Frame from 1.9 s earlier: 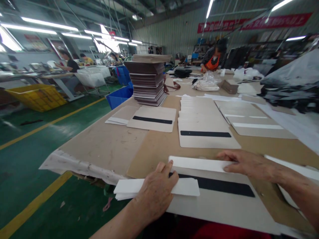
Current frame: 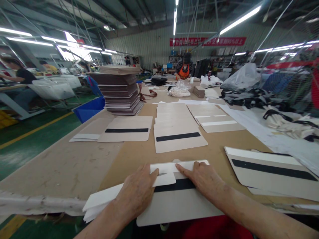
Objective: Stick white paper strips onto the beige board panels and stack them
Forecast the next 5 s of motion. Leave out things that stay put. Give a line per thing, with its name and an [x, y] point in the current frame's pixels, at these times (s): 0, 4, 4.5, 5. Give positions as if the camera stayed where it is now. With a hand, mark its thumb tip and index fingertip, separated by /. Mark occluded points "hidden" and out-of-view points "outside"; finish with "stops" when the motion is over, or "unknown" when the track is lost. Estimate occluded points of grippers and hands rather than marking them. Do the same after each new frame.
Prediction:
bundle of white paper strips: [131, 193] [122, 207] [152, 209] [150, 212]
left hand: [149, 184]/[158, 171] [140, 193]/[141, 198] [164, 191]/[167, 212] [169, 213]/[163, 231]

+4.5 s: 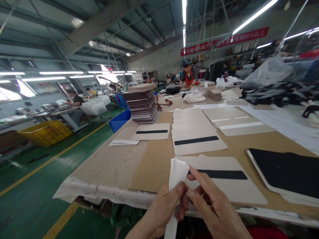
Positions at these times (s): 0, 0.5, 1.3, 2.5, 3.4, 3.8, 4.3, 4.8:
bundle of white paper strips: [175, 196] [173, 199] [167, 183] [165, 183] [159, 184] [160, 184] [159, 182] [166, 176]
white paper strip: hidden [198, 192] [215, 165] [203, 157] [202, 160] [202, 160] [201, 160] [204, 160]
left hand: [184, 181]/[188, 201] [189, 200]/[185, 217] [177, 181]/[181, 177] [176, 183]/[181, 176] [171, 183]/[181, 172] [171, 183]/[181, 172] [171, 181]/[180, 173] [180, 173]/[187, 162]
right hand: [192, 190]/[187, 170] [219, 177]/[213, 178] [188, 156]/[188, 157] [201, 160]/[196, 156] [233, 159]/[235, 158] [233, 159]/[235, 158] [233, 158]/[233, 158] [224, 166]/[206, 157]

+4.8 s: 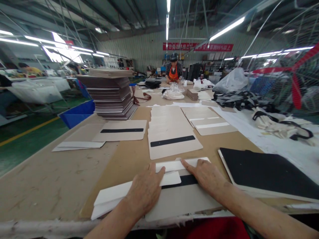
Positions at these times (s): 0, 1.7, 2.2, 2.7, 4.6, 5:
bundle of white paper strips: [137, 190] hidden [82, 187] [90, 147] [126, 205] outside
beige panel with black stripe and black back: [183, 187] [242, 151] [258, 170] hidden [243, 164] [243, 164]
white paper strip: [182, 164] [227, 136] [249, 154] hidden [241, 153] [241, 153]
beige panel with black stripe and black back: [122, 130] [122, 130] [122, 130] [122, 130] [175, 193] [180, 191]
right hand: [200, 169]/[184, 160] [277, 164]/[256, 150] [283, 187]/[258, 171] unknown

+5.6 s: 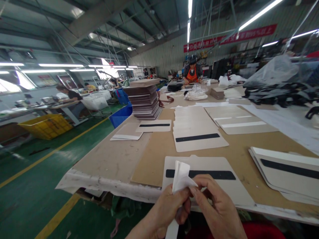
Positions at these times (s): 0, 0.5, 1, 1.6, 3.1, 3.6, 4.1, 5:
bundle of white paper strips: [178, 199] [165, 197] [157, 183] [157, 184] [155, 182] [151, 182] [150, 182] [157, 174]
white paper strip: [185, 186] [252, 184] [203, 161] [195, 159] [193, 157] [195, 161] [194, 161] [197, 160]
left hand: [192, 186]/[191, 204] [172, 208]/[167, 211] [166, 178]/[171, 173] [166, 180]/[171, 174] [165, 180]/[170, 175] [161, 181]/[170, 174] [161, 182]/[171, 172] [169, 171]/[178, 160]
right hand: [193, 188]/[188, 184] [242, 147]/[243, 150] [177, 155]/[178, 157] [173, 159]/[171, 161] [189, 160]/[184, 156] [222, 160]/[224, 160] [223, 159]/[224, 159] [216, 168]/[200, 158]

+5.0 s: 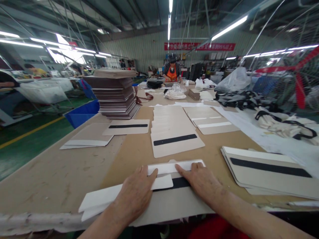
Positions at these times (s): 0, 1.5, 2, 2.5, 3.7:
bundle of white paper strips: [127, 193] hidden hidden [87, 169] [85, 149]
beige panel with black stripe and black back: [175, 190] [278, 149] [289, 177] [263, 177] [263, 177]
beige panel with black stripe: [128, 127] [128, 127] [128, 127] [128, 127] [120, 132]
right hand: [195, 173]/[179, 164] [267, 167]/[258, 156] [276, 181]/[275, 172] unknown

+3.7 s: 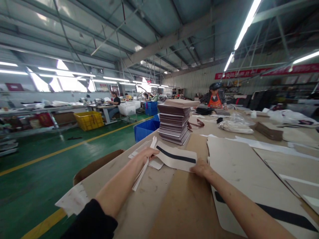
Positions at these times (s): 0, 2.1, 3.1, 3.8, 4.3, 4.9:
bundle of white paper strips: [145, 164] outside hidden hidden outside outside
beige panel with black stripe: [175, 157] outside stops

